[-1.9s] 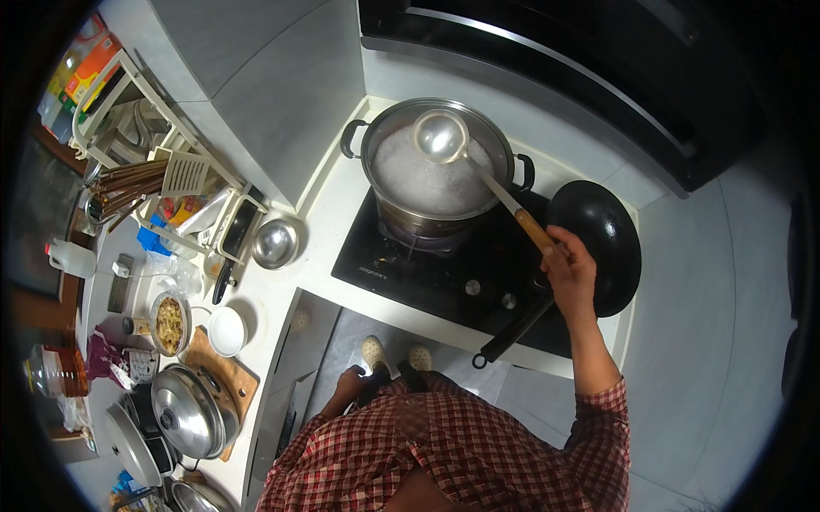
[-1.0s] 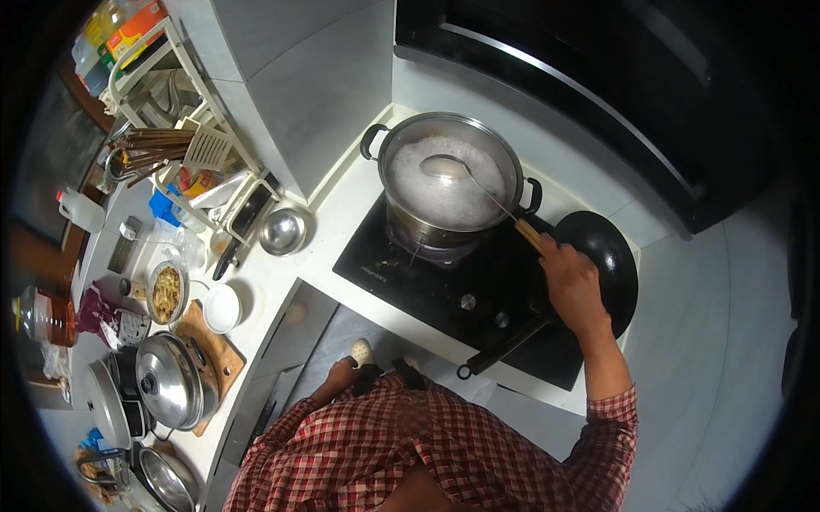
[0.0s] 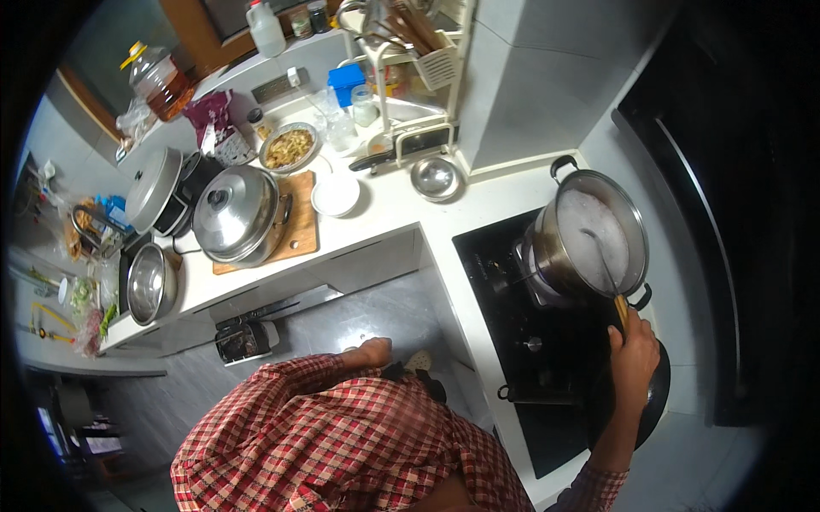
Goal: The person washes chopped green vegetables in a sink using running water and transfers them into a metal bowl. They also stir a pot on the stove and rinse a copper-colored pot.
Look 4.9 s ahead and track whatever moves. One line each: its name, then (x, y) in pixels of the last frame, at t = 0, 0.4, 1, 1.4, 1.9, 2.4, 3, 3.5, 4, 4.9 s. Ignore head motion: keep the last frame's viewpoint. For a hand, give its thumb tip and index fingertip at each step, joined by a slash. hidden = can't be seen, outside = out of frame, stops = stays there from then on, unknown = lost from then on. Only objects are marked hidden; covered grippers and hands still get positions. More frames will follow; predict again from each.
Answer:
steel steamer pot with domed lid: (241, 215) (241, 215) (241, 215) (243, 217) (255, 224) (263, 217) (253, 218) (263, 225) (256, 223) (431, 198)
left hand: (388, 357)/(386, 351) (356, 352)/(357, 346) (225, 299)/(227, 294) (195, 241)/(193, 236) (206, 219)/(208, 217) (219, 219)/(215, 210) (218, 222)/(215, 220) (211, 228)/(209, 223) (209, 216)/(212, 216) (344, 135)/(358, 130)
right hand: (620, 332)/(636, 312) (538, 315)/(549, 291) (316, 284)/(324, 271) (295, 224)/(312, 210) (299, 216)/(305, 211) (319, 216)/(333, 206) (320, 207)/(320, 203) (308, 213)/(311, 209) (297, 211)/(297, 209) (561, 259)/(552, 257)

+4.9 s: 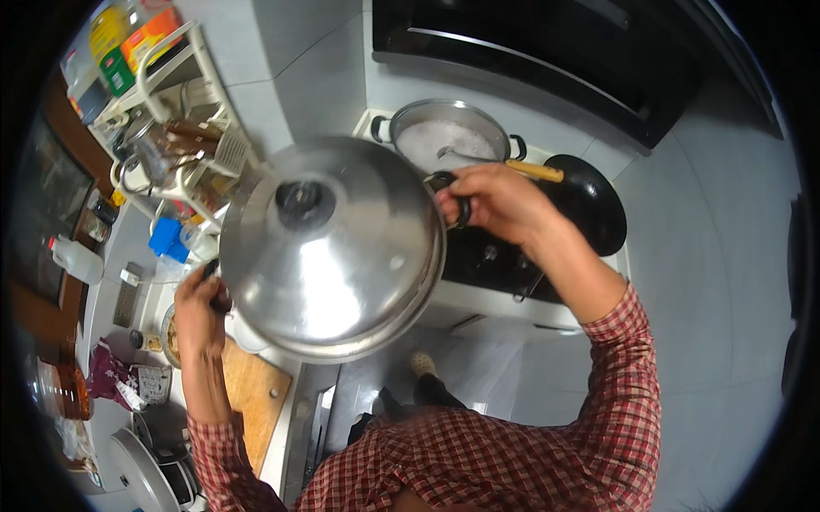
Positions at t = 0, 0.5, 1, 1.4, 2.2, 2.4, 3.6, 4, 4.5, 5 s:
steel steamer pot with domed lid: (332, 248) (447, 109) (447, 119) (449, 111) stops
left hand: (217, 278)/(223, 263) (349, 102)/(331, 94) (354, 114)/(340, 101) (361, 103)/(334, 101) (371, 456)/(373, 459) (371, 502)/(375, 503) outside outside outside outside
right hand: (455, 185)/(448, 191) (523, 96)/(519, 91) (519, 110)/(520, 103) (541, 94)/(548, 85) (350, 316)/(347, 329) (301, 436)/(306, 433) outside outside outside outside

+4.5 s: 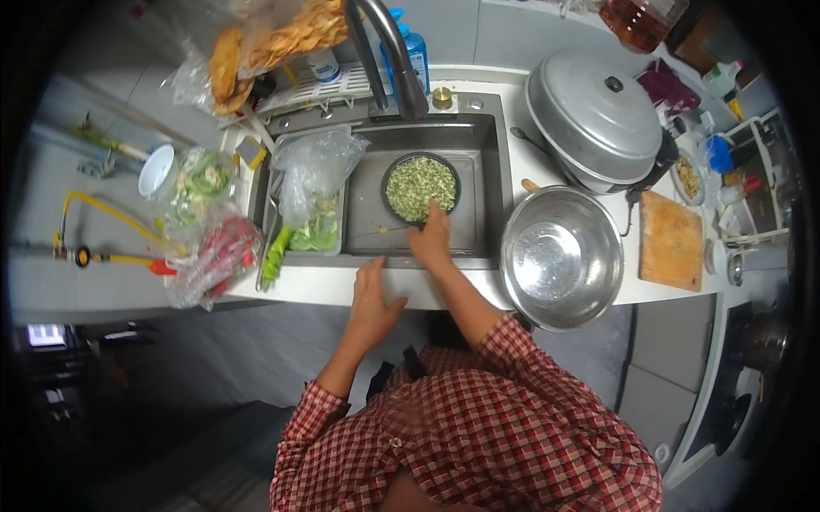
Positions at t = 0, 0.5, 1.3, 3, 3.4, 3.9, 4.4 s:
left hand: (403, 299)/(384, 255) (408, 226)/(422, 167) (407, 222)/(430, 175) (420, 175)/(416, 170) (427, 171)/(427, 156) (429, 184)/(431, 169) (431, 180)/(430, 151)
right hand: (414, 231)/(435, 199) (423, 221)/(440, 169) (432, 212)/(441, 183) (428, 219)/(440, 198) (429, 227)/(438, 210) stops

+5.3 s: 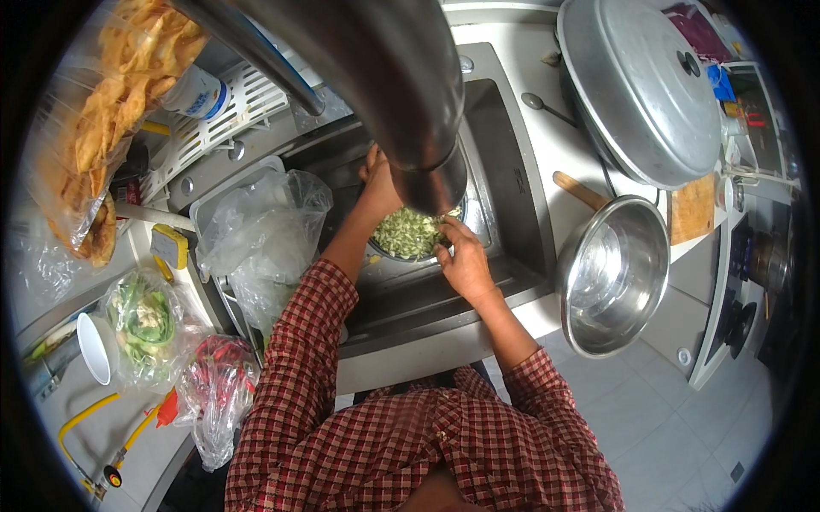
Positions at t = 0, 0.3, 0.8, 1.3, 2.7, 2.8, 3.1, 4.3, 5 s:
chopped green vegetables: (411, 230) (411, 230) (411, 230) (411, 230) (416, 212) (417, 212) (416, 209) (419, 221) (421, 223)
left hand: (407, 163)/(395, 141) (398, 156)/(392, 146) (422, 190)/(430, 184) (421, 210)/(438, 199) (414, 223)/(420, 186) (414, 222)/(420, 187) (402, 211)/(403, 177) (425, 244)/(416, 193) (411, 249)/(409, 185)
right hand: (442, 248)/(442, 228) (443, 245)/(443, 227) (447, 223)/(450, 205) (446, 212)/(451, 191) (425, 225)/(422, 187) (426, 224)/(422, 187) (432, 216)/(426, 185) (436, 237)/(428, 195) (448, 233)/(446, 188)

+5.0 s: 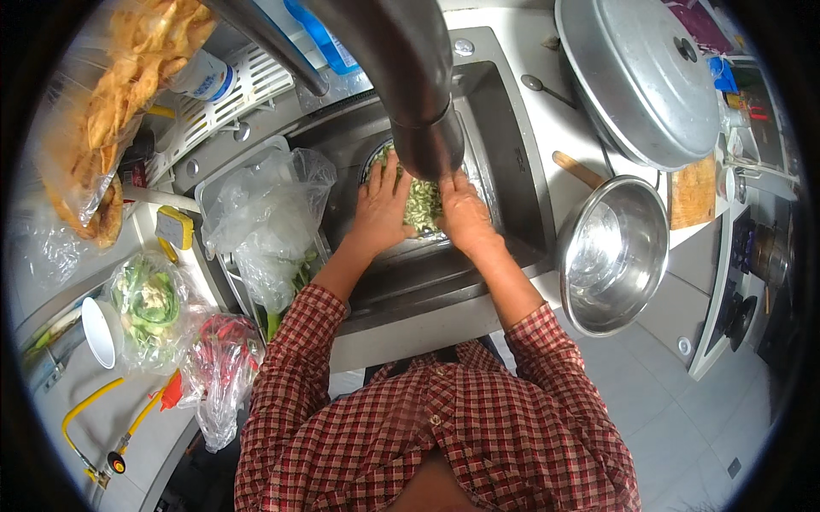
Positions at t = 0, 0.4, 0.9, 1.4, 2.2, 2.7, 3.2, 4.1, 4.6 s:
chopped green vegetables: (422, 201) (416, 199) (419, 195) (430, 182) (433, 173) (604, 235) (597, 249) stops
left hand: (412, 227)/(409, 164) (408, 217)/(411, 153) (416, 205)/(424, 152) (420, 195)/(429, 160) (423, 189)/(435, 157) (595, 278)/(625, 239) (441, 219)/(439, 204) (426, 229)/(424, 226) (413, 176)/(380, 162)
right hand: (448, 211)/(446, 167) (433, 208)/(428, 158) (422, 202)/(424, 159) (430, 195)/(429, 166) (430, 188)/(435, 163) (612, 272)/(624, 242) (510, 267)/(511, 251) (450, 202)/(452, 200) (434, 167)/(448, 159)

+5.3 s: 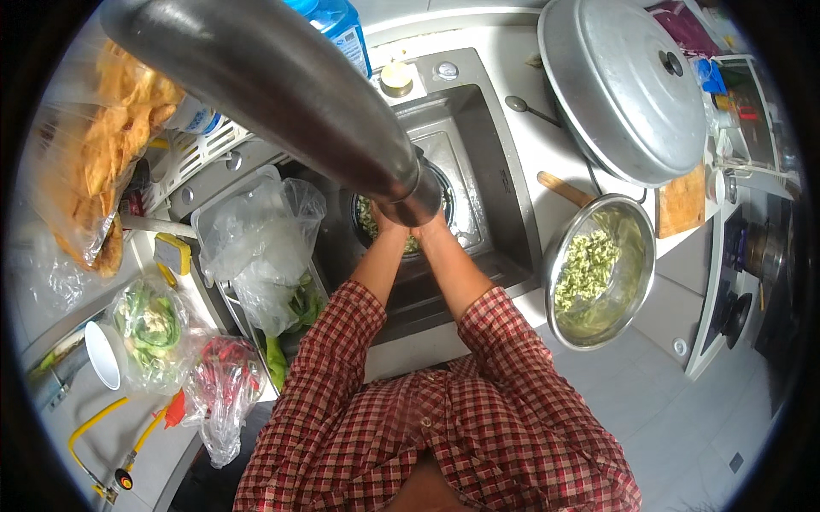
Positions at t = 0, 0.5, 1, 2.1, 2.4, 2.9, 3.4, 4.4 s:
left hand: (399, 182)/(388, 180) (403, 196)/(403, 186) (485, 230)/(486, 209) (398, 219)/(401, 206) (407, 197)/(409, 180) (406, 193)/(408, 182) (405, 235)/(406, 212) (417, 212)/(413, 205)
right hand: (415, 178)/(406, 177) (411, 196)/(409, 190) (497, 231)/(496, 217) (442, 208)/(450, 185) (425, 203)/(427, 185) (416, 196)/(416, 188) (415, 205)/(415, 208) (412, 199)/(405, 197)

